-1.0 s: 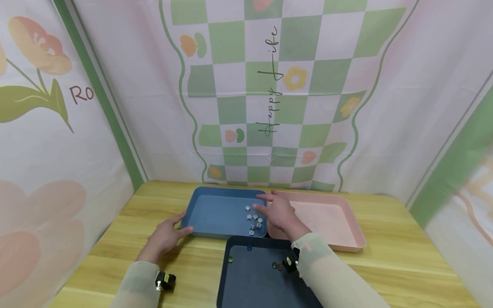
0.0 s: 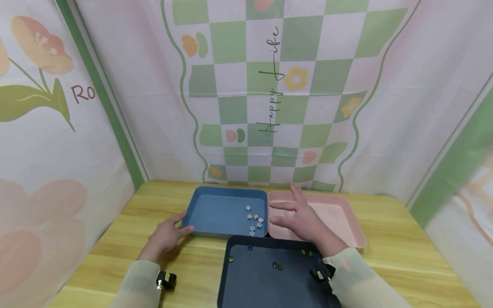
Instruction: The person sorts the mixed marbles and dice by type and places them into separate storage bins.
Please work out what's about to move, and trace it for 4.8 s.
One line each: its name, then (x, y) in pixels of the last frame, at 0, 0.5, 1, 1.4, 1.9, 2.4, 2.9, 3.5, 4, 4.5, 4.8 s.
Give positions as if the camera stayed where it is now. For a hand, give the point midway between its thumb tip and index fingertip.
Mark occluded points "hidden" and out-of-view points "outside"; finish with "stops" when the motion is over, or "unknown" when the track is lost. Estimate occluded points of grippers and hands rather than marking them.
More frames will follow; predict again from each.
right hand: (281, 212) (285, 237) (288, 243) (290, 253) (289, 261) (286, 263) stops

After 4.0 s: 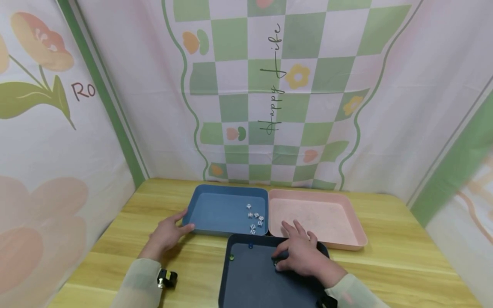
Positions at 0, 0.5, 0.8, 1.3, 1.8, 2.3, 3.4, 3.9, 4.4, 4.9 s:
dark glass marble: (275, 264) (275, 262) (275, 262) (274, 261) (275, 251) (289, 225) (295, 215) (291, 229) stops
right hand: (285, 265) (286, 265) (286, 265) (285, 263) (285, 252) (300, 226) (306, 216) stops

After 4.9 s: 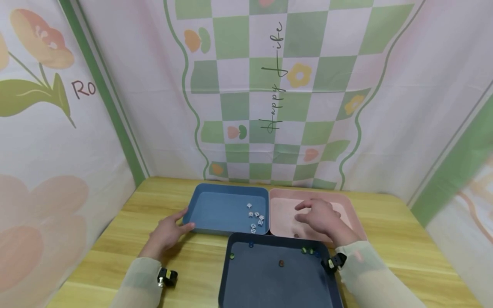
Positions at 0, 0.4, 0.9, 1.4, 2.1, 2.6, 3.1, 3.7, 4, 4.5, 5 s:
right hand: (305, 213) (301, 219) (292, 234) (292, 246) (289, 254) (289, 258) (290, 260) (291, 265) (291, 265) unknown

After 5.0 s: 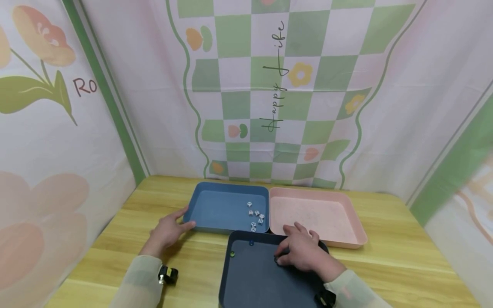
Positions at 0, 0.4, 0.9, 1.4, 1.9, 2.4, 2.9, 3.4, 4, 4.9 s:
brown glass marble: (277, 258) (276, 254) (282, 238) (290, 224) (291, 223) (290, 221) (275, 210) stops
right hand: (288, 260) (287, 255) (293, 239) (300, 225) (302, 223) (301, 222) (301, 211) (301, 212) (298, 213) (270, 226)

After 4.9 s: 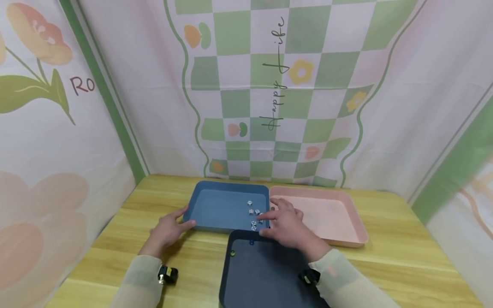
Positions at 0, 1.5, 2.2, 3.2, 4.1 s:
blue glass marble: (251, 242) (251, 242) (257, 246) (257, 245) (269, 234)
right hand: (270, 225) (264, 246) (269, 249) (268, 246) (278, 235)

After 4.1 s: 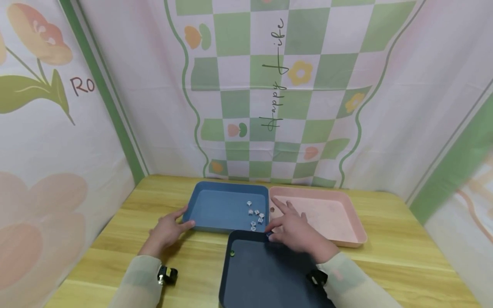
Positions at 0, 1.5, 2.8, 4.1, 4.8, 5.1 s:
blue glass marble: (269, 234) (287, 206) (273, 216) stops
right hand: (278, 235) (296, 206) (298, 195) (314, 225) (315, 247) (316, 249)

